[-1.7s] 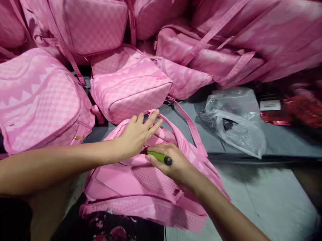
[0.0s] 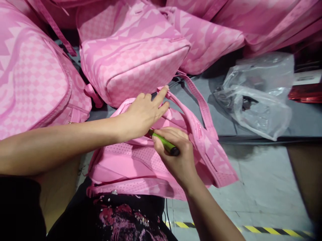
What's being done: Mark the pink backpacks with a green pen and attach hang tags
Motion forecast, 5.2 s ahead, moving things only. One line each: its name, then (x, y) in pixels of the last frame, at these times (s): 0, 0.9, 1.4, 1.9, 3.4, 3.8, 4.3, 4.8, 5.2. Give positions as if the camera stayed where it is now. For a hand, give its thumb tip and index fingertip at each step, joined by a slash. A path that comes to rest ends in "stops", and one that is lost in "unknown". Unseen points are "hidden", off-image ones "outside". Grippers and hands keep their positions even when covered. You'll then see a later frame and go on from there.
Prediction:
green pen: (165, 143) (169, 142) (162, 144) (157, 146) (138, 146) (142, 145) (136, 143) (306, 165) (311, 158)
pink patterned backpack: (153, 154) (155, 152) (148, 164) (154, 158) (154, 160) (155, 159) (153, 164) (155, 149) (162, 150)
left hand: (149, 119)/(167, 103) (150, 118)/(164, 104) (148, 121)/(167, 101) (130, 123)/(160, 108) (119, 122)/(141, 97) (118, 121)/(141, 98) (118, 122)/(141, 96) (120, 118)/(136, 99) (121, 120)/(140, 98)
right hand: (157, 138)/(154, 136) (159, 135)/(157, 134) (154, 136)/(150, 137) (156, 144)/(155, 144) (129, 140)/(128, 137) (131, 139)/(130, 135) (128, 138)/(125, 134) (276, 132)/(251, 116) (254, 101)/(247, 100)

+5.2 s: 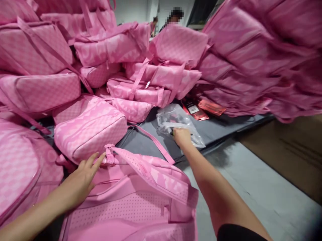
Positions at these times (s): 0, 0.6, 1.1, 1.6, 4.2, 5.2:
green pen: (179, 168) (173, 161) (129, 189) (107, 191) outside (68, 160)
pink patterned backpack: (131, 197) (127, 220) outside (113, 230) outside outside
pink patterned backpack: (90, 127) (90, 127) (90, 127) (90, 127) (90, 127) (83, 134)
black hang tag: hidden (150, 164) (102, 190) (98, 194) hidden hidden
left hand: (88, 181)/(102, 156) (91, 181)/(101, 160) (89, 212)/(89, 198) (81, 210)/(72, 194) outside outside
right hand: (173, 134)/(172, 134) (155, 156)/(155, 154) (111, 188)/(111, 189) (105, 190)/(105, 195) outside (78, 157)/(64, 153)

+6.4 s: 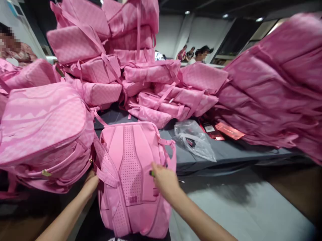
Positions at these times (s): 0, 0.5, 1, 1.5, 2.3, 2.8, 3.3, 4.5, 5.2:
green pen: (152, 173) (159, 173) (159, 172) (176, 172) (167, 165) (168, 163) (166, 162) (171, 167) (160, 174)
pink patterned backpack: (133, 177) (137, 167) (141, 161) (138, 155) (135, 150) (136, 149) (134, 148) (147, 162) (152, 191)
left hand: (102, 169)/(101, 164) (156, 163)/(153, 157) (146, 133)/(140, 130) (149, 161)/(148, 152) (149, 157)/(146, 158) (148, 157)/(146, 156) (148, 156)/(146, 156) (152, 154)/(148, 152) (143, 156)/(152, 142)
right hand: (157, 171)/(154, 168) (158, 172)/(161, 167) (162, 172)/(160, 170) (176, 159)/(165, 159) (156, 160)/(157, 160) (156, 158)/(157, 158) (156, 157)/(156, 157) (162, 161)/(164, 151) (152, 169)/(151, 162)

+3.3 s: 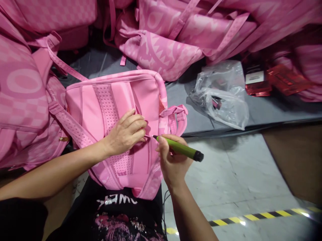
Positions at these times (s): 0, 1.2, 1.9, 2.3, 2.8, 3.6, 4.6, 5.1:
green pen: (179, 148) (192, 174) (166, 184) (170, 183) (170, 158) (155, 151) (143, 150) (148, 153)
pink patterned backpack: (118, 131) (131, 161) (144, 197) (147, 186) (148, 174) (144, 166) (138, 161) (139, 160)
left hand: (146, 136)/(143, 134) (154, 137)/(147, 133) (137, 141)/(157, 116) (137, 147)/(161, 110) (137, 135)/(154, 105) (135, 128)/(152, 103) (132, 127)/(148, 102) (133, 126)/(149, 104)
right hand: (160, 139)/(161, 137) (174, 159)/(183, 141) (151, 170)/(149, 166) (152, 176)/(148, 163) (151, 153)/(147, 147) (144, 150)/(143, 145) (137, 146)/(139, 143) (139, 149)/(140, 145)

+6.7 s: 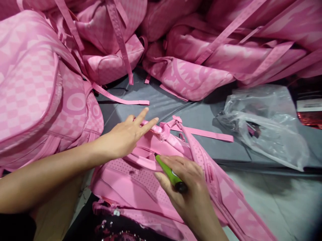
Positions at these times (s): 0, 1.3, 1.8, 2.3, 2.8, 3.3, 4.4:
green pen: (170, 173) (147, 156) (154, 166) (164, 180) (258, 129) (281, 140) (193, 173)
pink patterned backpack: (166, 187) (136, 157) (132, 157) (155, 178) (168, 173) (160, 184) (149, 206)
black hang tag: hidden hidden hidden hidden hidden (266, 133) (161, 154)
left hand: (130, 137)/(157, 119) (142, 136)/(156, 120) (137, 143)/(154, 120) (127, 136)/(150, 121) (130, 138)/(152, 122) (129, 139)/(153, 122) (124, 161)/(119, 136)
right hand: (156, 170)/(158, 160) (133, 152)/(131, 142) unknown

